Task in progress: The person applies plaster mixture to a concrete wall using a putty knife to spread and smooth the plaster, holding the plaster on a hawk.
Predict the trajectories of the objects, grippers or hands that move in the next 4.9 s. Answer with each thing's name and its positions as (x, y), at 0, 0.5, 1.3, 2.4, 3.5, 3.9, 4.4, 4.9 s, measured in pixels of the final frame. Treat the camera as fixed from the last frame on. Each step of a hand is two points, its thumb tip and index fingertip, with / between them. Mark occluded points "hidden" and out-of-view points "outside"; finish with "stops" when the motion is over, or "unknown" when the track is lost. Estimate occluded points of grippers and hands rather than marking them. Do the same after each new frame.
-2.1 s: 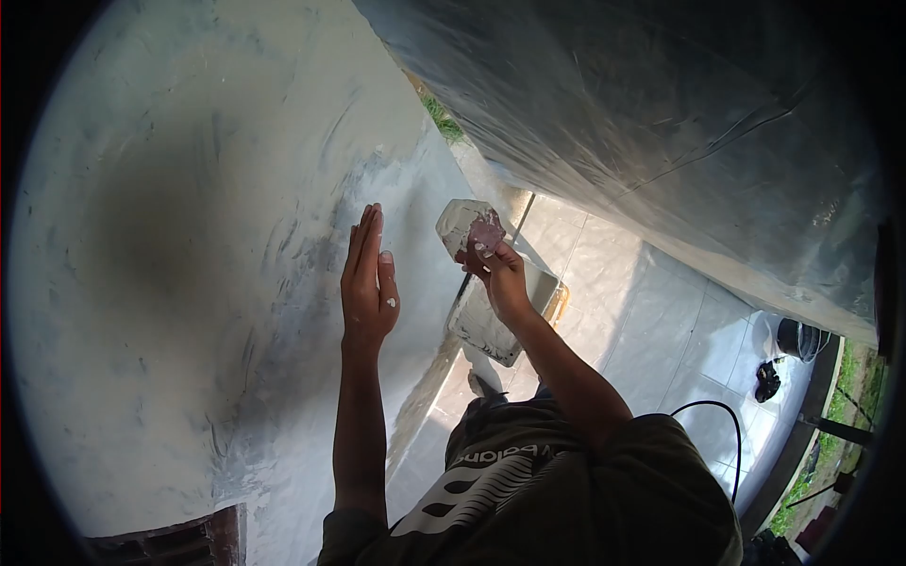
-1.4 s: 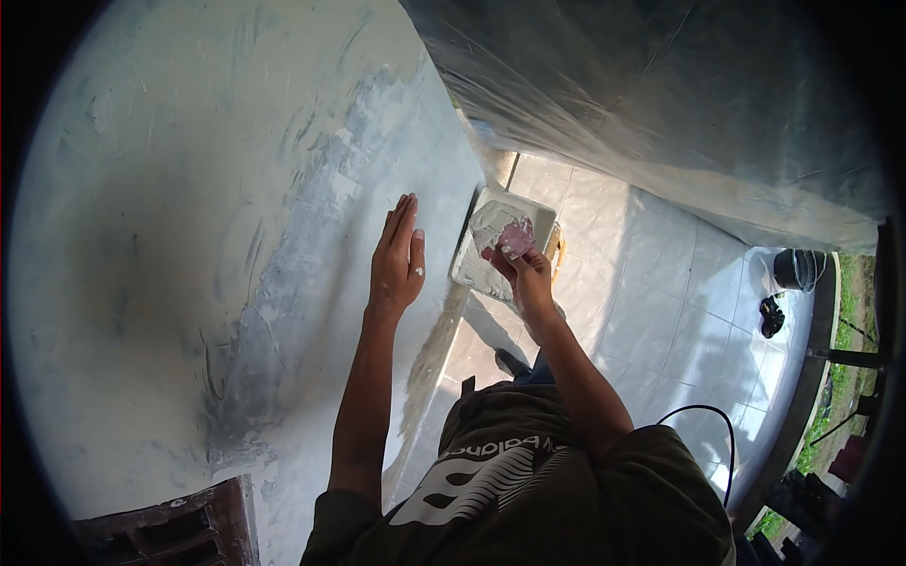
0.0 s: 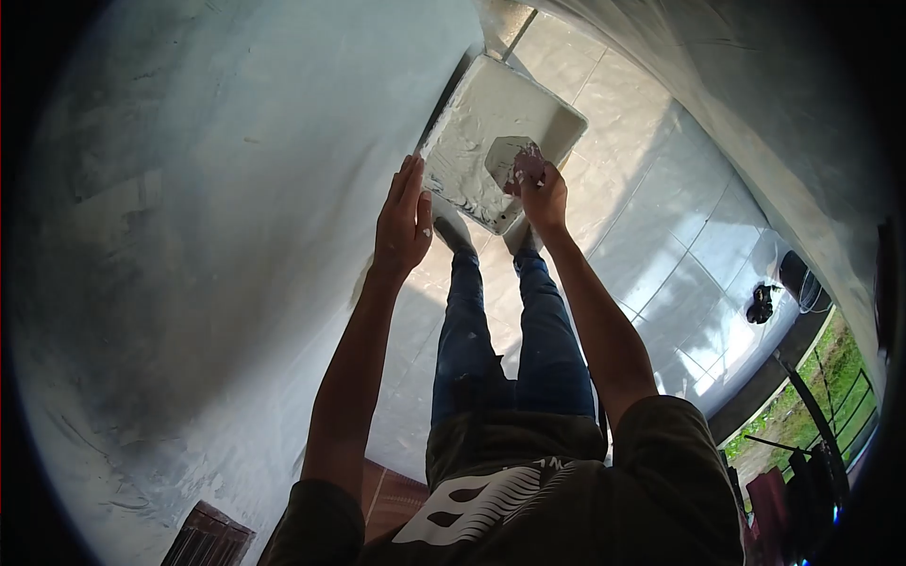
pink plaster-covered putty knife: (518, 164) (485, 133) (462, 143) (525, 121) hidden hidden hidden outside
right hand: (523, 172)/(525, 169) (487, 140)/(493, 138) (459, 151)/(464, 150) (526, 139)/(527, 122) unknown

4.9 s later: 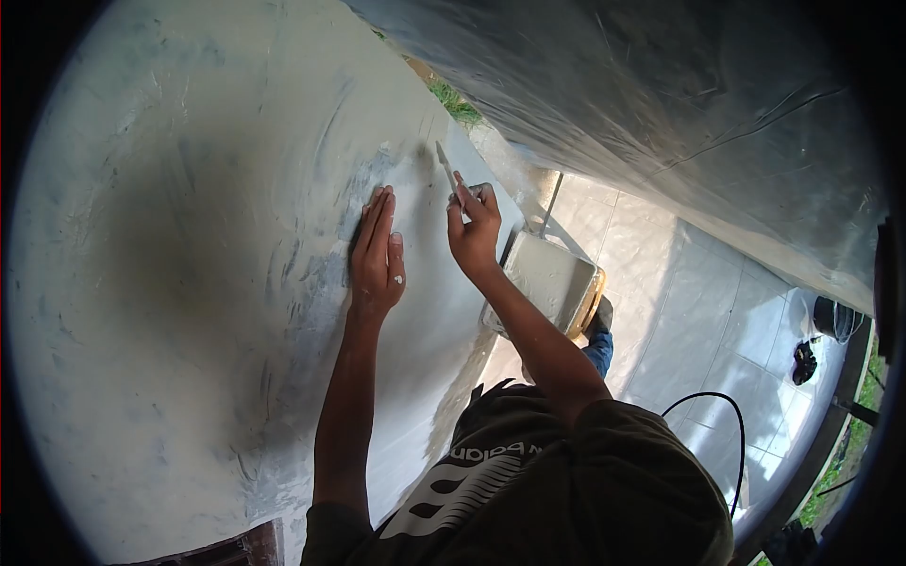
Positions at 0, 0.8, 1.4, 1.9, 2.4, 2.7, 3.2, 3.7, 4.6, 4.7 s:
pink plaster-covered putty knife: (449, 170) (436, 145) (426, 157) (425, 130) (430, 122) (436, 184) (424, 203) (427, 201) (449, 145) (430, 186)
right hand: (452, 204)/(452, 173) (437, 184)/(436, 163) (425, 195)/(426, 170) (425, 173)/(425, 148) (430, 165)/(431, 139) (443, 215)/(440, 186) (435, 225)/(433, 200) (437, 225)/(435, 198) (448, 185)/(448, 163) (429, 225)/(428, 199)

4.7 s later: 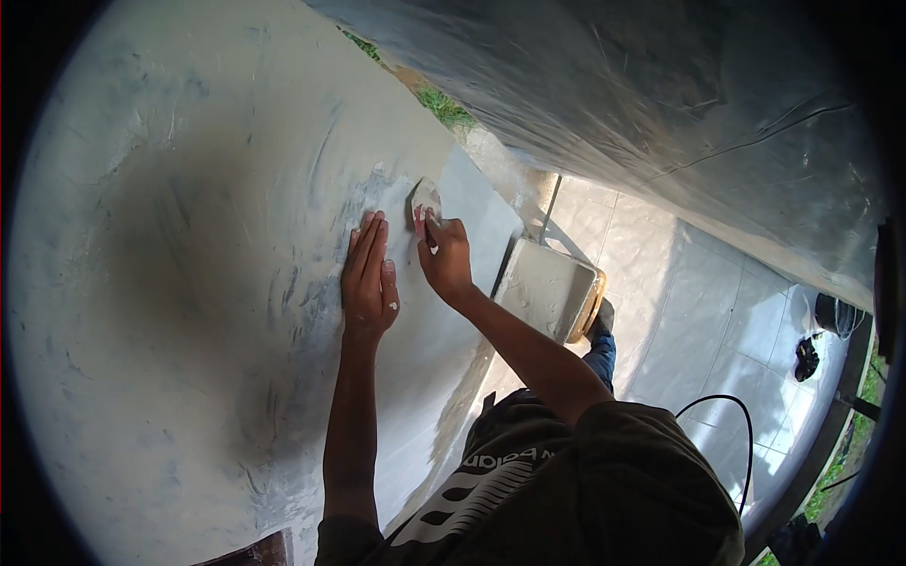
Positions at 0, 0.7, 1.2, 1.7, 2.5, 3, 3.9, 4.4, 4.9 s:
pink plaster-covered putty knife: (426, 202) (428, 218) (421, 229) (426, 218) (434, 145) (451, 146) (422, 220) (445, 251) (531, 300)
right hand: (426, 242)/(425, 216) (435, 246)/(434, 220) (437, 252)/(434, 227) (431, 247)/(428, 225) (429, 193)/(430, 170) (444, 187)/(446, 167) (431, 248)/(427, 223) (459, 267)/(455, 249) (536, 313)/(529, 302)

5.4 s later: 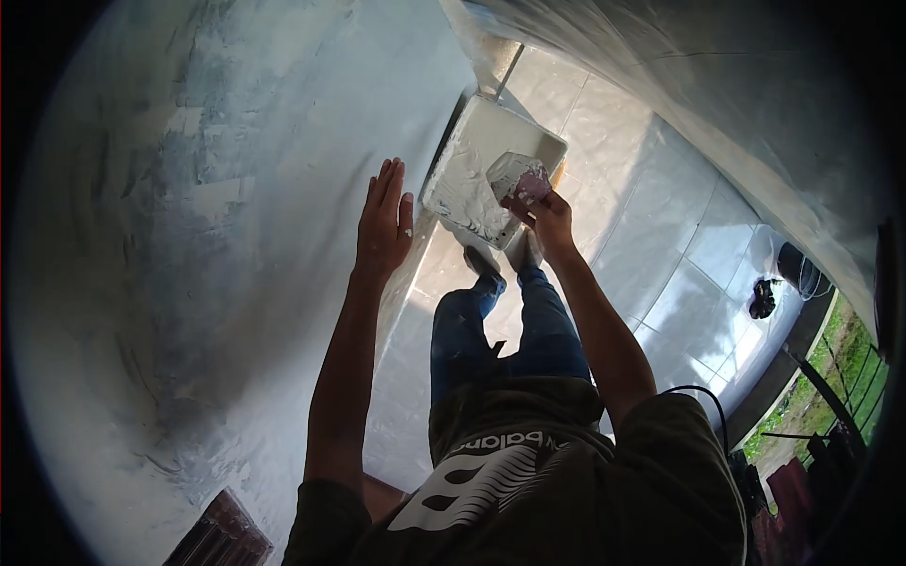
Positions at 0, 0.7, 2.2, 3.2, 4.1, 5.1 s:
pink plaster-covered putty knife: (521, 180) (481, 158) (511, 159) outside (371, 29) outside
left hand: (406, 195)/(401, 165) (429, 205)/(426, 185) (424, 218)/(420, 188) (311, 104)/(312, 54) (299, 78)/(314, 35) (290, 84)/(314, 37)
right hand: (525, 196)/(519, 184) (485, 167)/(488, 167) (513, 172)/(511, 160) (432, 7)/outside (377, 74)/(374, 46) (389, 19)/(397, 0)

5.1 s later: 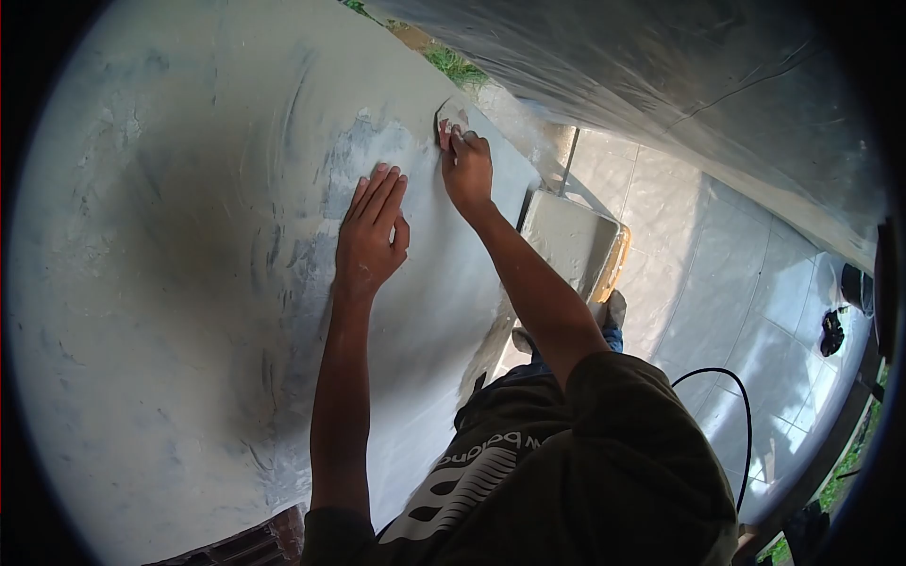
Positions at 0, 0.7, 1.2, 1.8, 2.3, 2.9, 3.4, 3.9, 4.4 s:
pink plaster-covered putty knife: (452, 122) (429, 171) (425, 171) (439, 166) (434, 155) (431, 188) (433, 175) (446, 153) (452, 136)
right hand: (451, 150)/(453, 134) (437, 198)/(436, 172) (430, 205)/(429, 186) (443, 199)/(442, 175) (436, 191)/(437, 168) (436, 218)/(435, 194) (434, 211)/(435, 185) (444, 192)/(445, 168) (451, 174)/(453, 156)

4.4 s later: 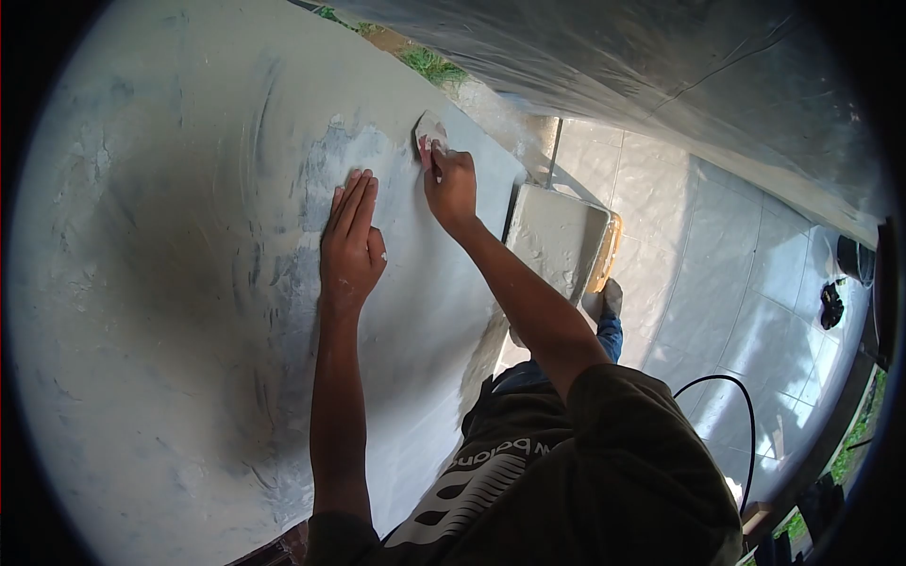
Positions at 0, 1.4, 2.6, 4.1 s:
pink plaster-covered putty knife: (430, 136) (417, 176) (423, 102) (404, 143)
right hand: (433, 175)/(433, 156) (422, 206)/(423, 180) (420, 150)/(420, 126) (408, 186)/(404, 159)

